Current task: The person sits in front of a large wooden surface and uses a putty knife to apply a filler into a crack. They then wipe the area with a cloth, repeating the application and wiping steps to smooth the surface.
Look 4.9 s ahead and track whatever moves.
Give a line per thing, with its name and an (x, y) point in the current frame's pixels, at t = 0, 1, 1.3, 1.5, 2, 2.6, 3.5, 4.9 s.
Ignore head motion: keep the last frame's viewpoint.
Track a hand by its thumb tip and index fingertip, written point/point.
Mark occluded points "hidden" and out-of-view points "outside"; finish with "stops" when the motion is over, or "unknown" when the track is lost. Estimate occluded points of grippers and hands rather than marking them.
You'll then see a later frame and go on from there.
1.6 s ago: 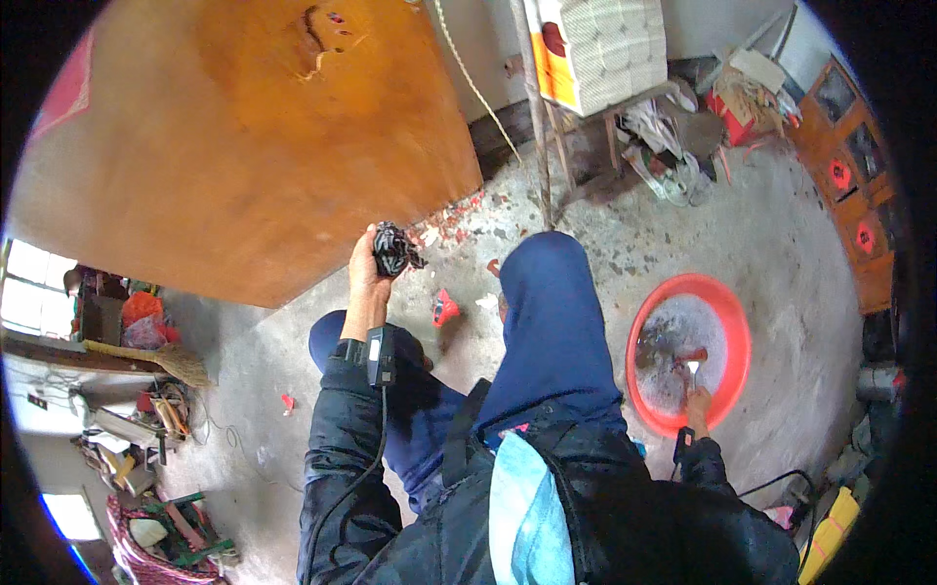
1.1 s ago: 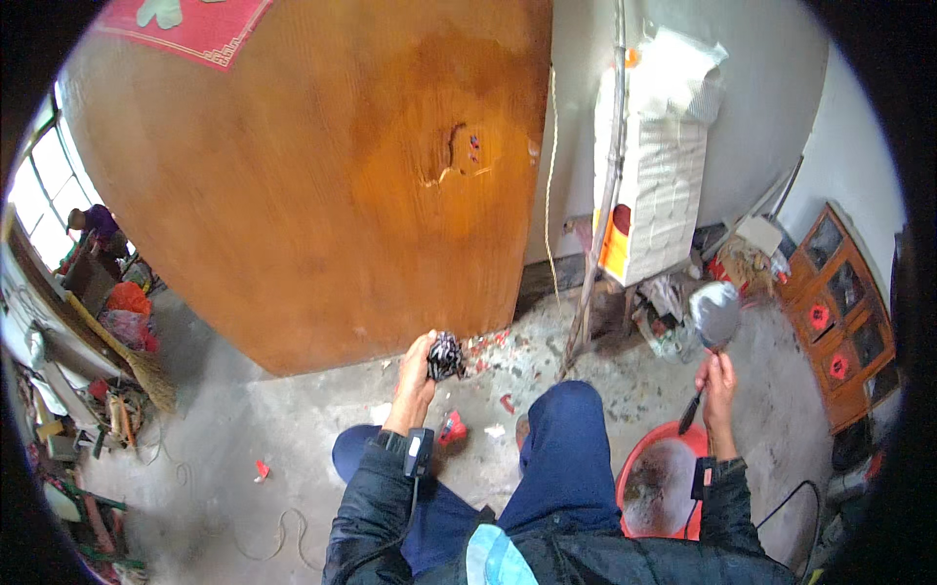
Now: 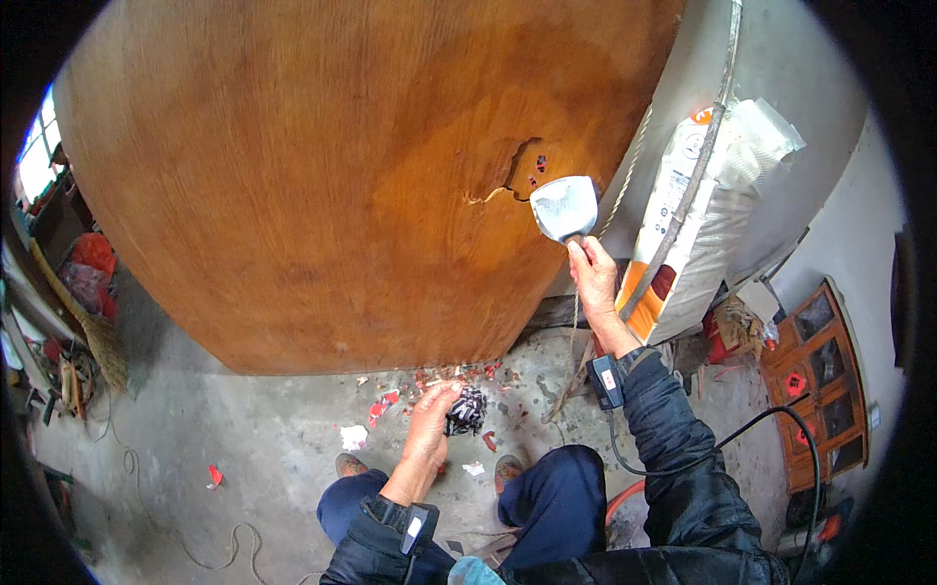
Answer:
metal spatula with dark red handle: (565, 215) (614, 299) (657, 310) (631, 295) (557, 211) (559, 201) (560, 203) (553, 212)
black and white striped cloth: (466, 409) (446, 404) (456, 389) (479, 331) (466, 399) (482, 395) stops
left hand: (455, 389)/(459, 385) (426, 379)/(437, 380) (447, 362)/(449, 357) (477, 299)/(480, 282) (459, 368)/(462, 360) (475, 368)/(476, 356) stops
right hand: (570, 242)/(576, 258) (622, 329)/(623, 338) (659, 337)/(660, 348) (636, 324)/(639, 336) (568, 241)/(573, 255) (560, 229)/(568, 245) (560, 229)/(569, 246) (551, 232)/(557, 250)

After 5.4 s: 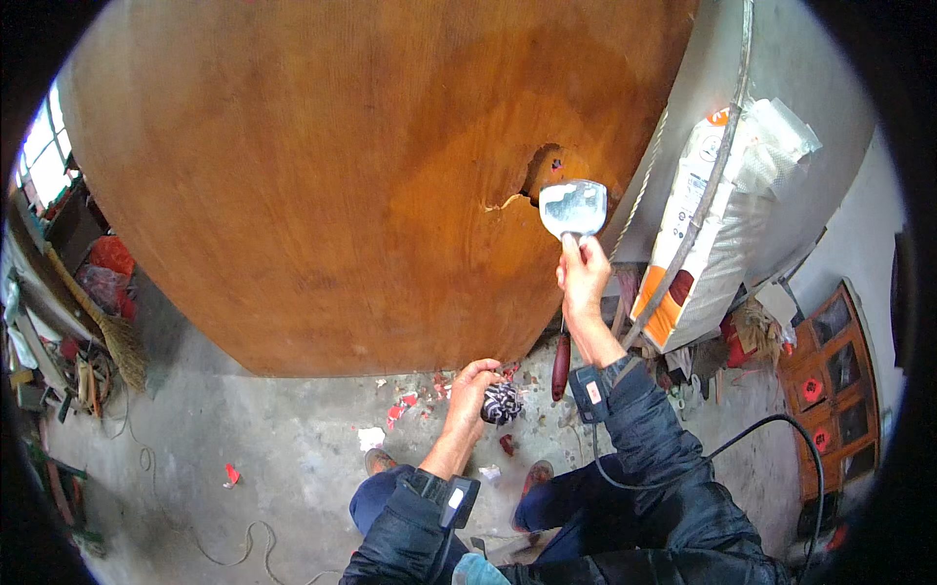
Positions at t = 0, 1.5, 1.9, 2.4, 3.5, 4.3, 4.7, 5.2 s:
metal spatula with dark red handle: (572, 215) (574, 206) (570, 215) (596, 201) (581, 196) (601, 218) (561, 315) (502, 350)
left hand: (493, 375)/(497, 364) (492, 377)/(499, 366) (496, 375)/(500, 363) (500, 377)/(504, 364) (501, 376)/(504, 365) (501, 375)/(505, 364) (509, 365)/(512, 358) (492, 360)/(496, 358)
right hand: (566, 237)/(569, 254) (568, 229)/(572, 250) (576, 240)/(580, 253) (614, 211)/(631, 219) (599, 198)/(614, 201) (617, 225)/(629, 228) (588, 322)/(607, 323) (550, 311)/(554, 311)

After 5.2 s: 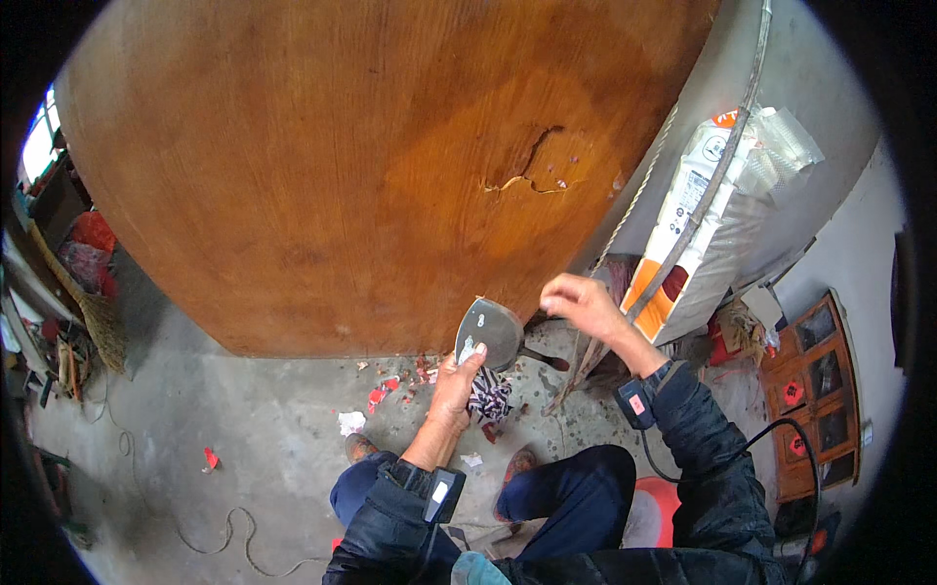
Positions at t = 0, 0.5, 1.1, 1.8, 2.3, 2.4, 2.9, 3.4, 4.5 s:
right hand: (545, 299)/(549, 299) (553, 169)/(564, 181) (558, 169)/(568, 183) (558, 171)/(572, 181) (564, 173)/(577, 180) (574, 169)/(585, 176) (563, 188)/(576, 190) (568, 175)/(574, 176) (507, 342)/(498, 353)

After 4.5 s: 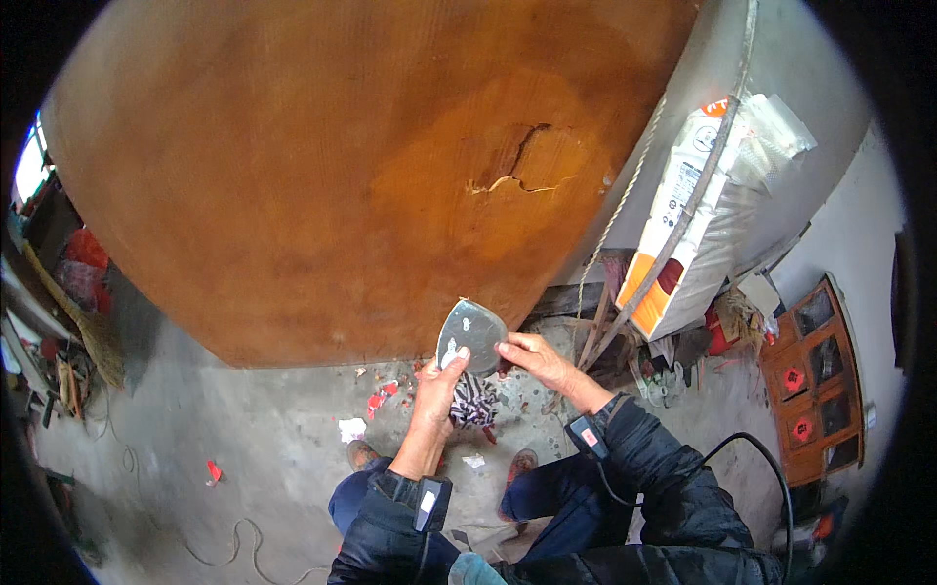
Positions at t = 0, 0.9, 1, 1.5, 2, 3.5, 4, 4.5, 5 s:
metal spatula with dark red handle: (476, 339) (596, 205) (587, 218) (558, 260) (528, 243) (401, 329) (363, 348) (376, 340) (422, 330)
black and white striped cloth: (473, 402) (467, 401) (469, 401) (470, 401) (475, 400) (458, 393) (441, 385) (458, 394) (529, 103)
left hand: (464, 351)/(470, 345) (465, 360)/(471, 349) (467, 361)/(473, 350) (467, 361)/(473, 351) (469, 358)/(476, 349) (443, 348)/(452, 350) (405, 340)/(423, 333) (409, 342)/(412, 328) (451, 354)/(445, 371)
right hand: (502, 344)/(494, 355) (606, 227)/(595, 236) (600, 233)/(590, 247) (569, 273)/(568, 289) (540, 258)/(556, 263) (460, 353)/(468, 333) (441, 385)/(442, 348) (466, 399)/(462, 363) (523, 126)/(541, 80)

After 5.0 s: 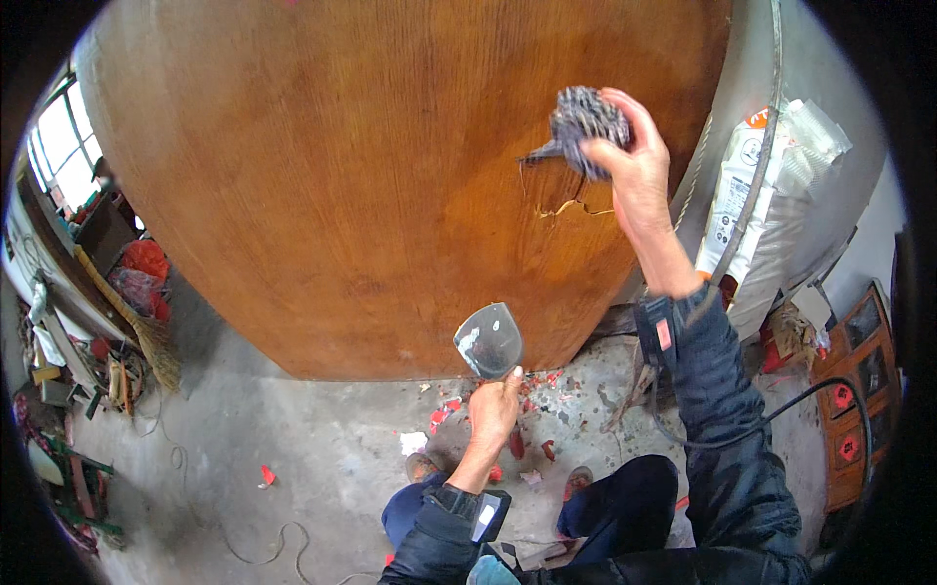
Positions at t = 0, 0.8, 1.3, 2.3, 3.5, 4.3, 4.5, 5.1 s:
metal spatula with dark red handle: (490, 347) (474, 341) (506, 275) (518, 216) (509, 231) (489, 351) (477, 350) (494, 339)
black and white striped cloth: (589, 130) (559, 389) (571, 417) (559, 431) (560, 430) (524, 393) (508, 390) (523, 383)
left hand: (518, 370)/(512, 387) (498, 365)/(498, 374) (514, 299)/(527, 319) (513, 225)/(531, 248) (505, 254)/(526, 272) (483, 370)/(505, 362) (479, 371)/(490, 359) (491, 371)/(500, 364)
right hand: (585, 154)/(598, 107) (556, 398)/(559, 367) (567, 426)/(568, 394) (556, 443)/(551, 414) (556, 440)/(554, 412) (519, 397)/(523, 361) (504, 401)/(497, 364) (507, 382)/(521, 342)

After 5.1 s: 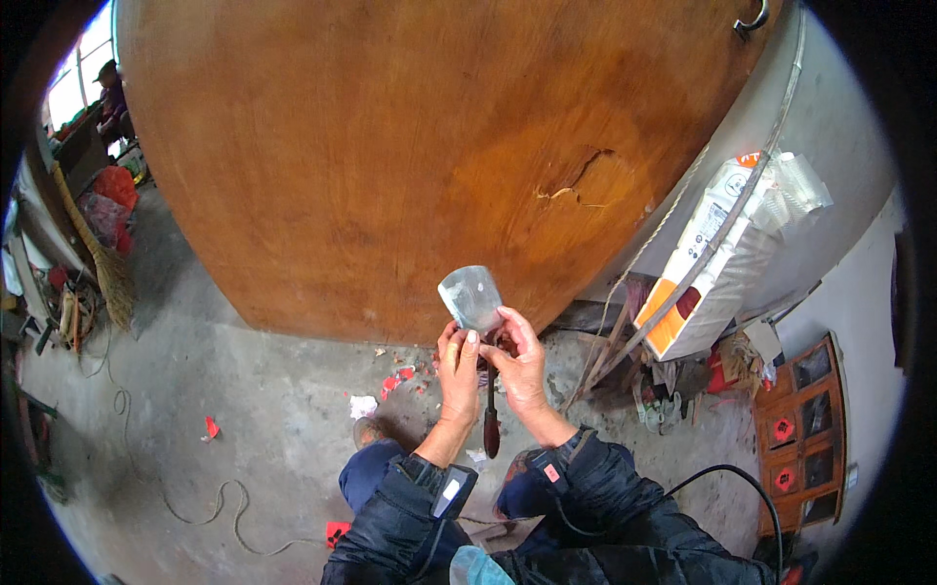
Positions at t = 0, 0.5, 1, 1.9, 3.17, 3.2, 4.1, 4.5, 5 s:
metal spatula with dark red handle: (473, 304) (544, 286) (566, 249) (567, 243) (554, 226) (556, 221) (575, 215) (584, 205) (591, 197)
black and white striped cloth: (495, 351) (472, 363) (484, 369) (489, 374) stops
left hand: (466, 335)/(474, 330) (456, 351)/(448, 344) (470, 357)/(464, 337) (476, 359)/(472, 342) (480, 359)/(477, 342) stops
right hand: (481, 348)/(499, 311) (548, 304)/(565, 286) (556, 263)/(576, 247) (557, 260)/(576, 242) (549, 237)/(567, 213) (552, 235)/(569, 211) (568, 224)/(586, 204) (578, 213)/(596, 194) (580, 208)/(598, 187)

